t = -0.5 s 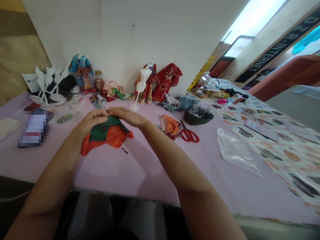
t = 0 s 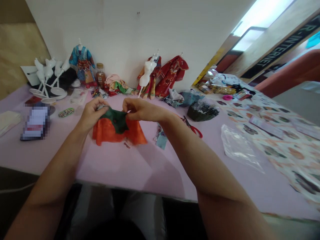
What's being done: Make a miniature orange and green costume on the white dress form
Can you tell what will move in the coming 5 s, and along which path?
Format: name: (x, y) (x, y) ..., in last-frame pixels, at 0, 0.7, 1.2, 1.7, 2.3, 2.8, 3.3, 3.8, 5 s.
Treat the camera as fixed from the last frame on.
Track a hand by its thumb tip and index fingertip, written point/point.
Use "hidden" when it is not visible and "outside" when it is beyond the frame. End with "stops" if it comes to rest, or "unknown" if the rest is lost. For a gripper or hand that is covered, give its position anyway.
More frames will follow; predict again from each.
orange and green fabric skirt: (118, 125) (109, 122) (107, 109) (97, 114) (99, 116) (101, 117) (101, 117) (103, 116) (123, 139)
white miniature dress form: (146, 77) (146, 77) (146, 77) (146, 77) (146, 77) (146, 77) (146, 77) (145, 77) (145, 99)
gray patterned fabric scrap: (161, 138) (161, 138) (161, 138) (160, 142) (175, 108) (182, 128) stops
left hand: (109, 108)/(106, 106) (106, 99)/(102, 102) (86, 96)/(83, 94) (86, 94)/(82, 94) (90, 93)/(85, 98) (94, 97)/(91, 98) (95, 98)/(94, 97) (100, 94)/(97, 99) (133, 109)/(128, 106)
right hand: (128, 117)/(126, 112) (105, 110)/(103, 103) (136, 105)/(138, 106) (157, 135)/(152, 133) (183, 103)/(180, 103) (169, 107)/(166, 102) (137, 89)/(140, 87) (133, 91)/(136, 91) (123, 114)/(123, 119)

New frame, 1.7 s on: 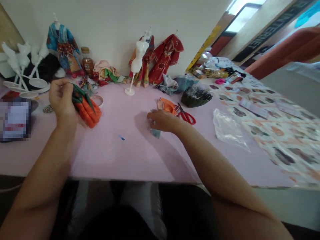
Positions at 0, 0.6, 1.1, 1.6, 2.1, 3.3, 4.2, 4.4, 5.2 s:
orange and green fabric skirt: (86, 107) (88, 108) (90, 109) (91, 109) (92, 108) (116, 131) (114, 131) (114, 130) (126, 119)
white miniature dress form: (138, 61) (138, 61) (138, 61) (138, 61) (137, 61) (138, 85) (128, 80) (125, 75) (116, 73)
gray patterned fabric scrap: (155, 131) (171, 94) (178, 115) stops
left hand: (70, 85)/(65, 84) (75, 83)/(69, 89) (80, 87)/(76, 88) (82, 89)/(80, 87) (86, 82)/(83, 89) (124, 98)/(118, 95) (131, 93)/(126, 87) (130, 90)/(123, 87) (119, 89)/(111, 85)
right hand: (152, 124)/(147, 122) (178, 88)/(176, 89) (163, 94)/(161, 88) (129, 76)/(133, 74) (126, 78)/(128, 78) (115, 105)/(115, 110) (119, 116)/(119, 119) (116, 126)/(122, 126) (146, 115)/(153, 110)

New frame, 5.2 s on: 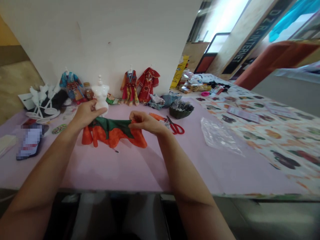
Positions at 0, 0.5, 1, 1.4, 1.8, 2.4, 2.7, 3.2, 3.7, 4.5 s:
orange and green fabric skirt: (114, 131) (114, 132) (106, 143) (104, 144) (104, 143) (107, 136) (119, 138) (124, 141) (125, 139) (120, 136)
white miniature dress form: (101, 100) (102, 99) (107, 102) (107, 102) (107, 103) (107, 106) (119, 111) (132, 113) (136, 110) (128, 111)
left hand: (107, 109)/(102, 107) (108, 109)/(103, 108) (112, 111)/(107, 110) (113, 111)/(108, 109) (113, 111)/(108, 109) (112, 114)/(107, 114) (125, 121)/(117, 122) (120, 131)/(120, 122) (114, 127)/(113, 127) (119, 111)/(115, 113)
right hand: (128, 127)/(134, 123) (129, 129)/(125, 124) (109, 142)/(108, 141) (107, 144)/(109, 140) (103, 143)/(108, 139) (117, 121)/(121, 122) (125, 110)/(129, 110) (128, 110)/(131, 112) (132, 108)/(135, 110) (124, 115)/(127, 115)

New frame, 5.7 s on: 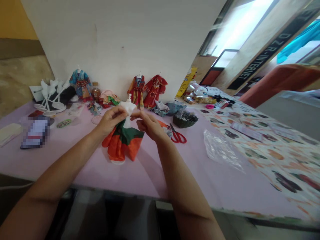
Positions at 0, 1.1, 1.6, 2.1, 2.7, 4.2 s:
orange and green fabric skirt: (123, 139) (122, 138) (120, 140) (121, 141) (122, 142) (98, 128)
white miniature dress form: (127, 115) (128, 116) (130, 119) (129, 120) (127, 120) (107, 112)
left hand: (132, 114)/(125, 116) (126, 115)/(121, 118) (127, 113)/(121, 117) (123, 112)/(121, 118) (120, 116)/(119, 119) (99, 108)/(99, 110)
right hand: (138, 110)/(131, 120) (136, 114)/(138, 117) (123, 120)/(124, 121) (125, 121)/(126, 116) (131, 122)/(129, 116) (108, 146)/(104, 146)

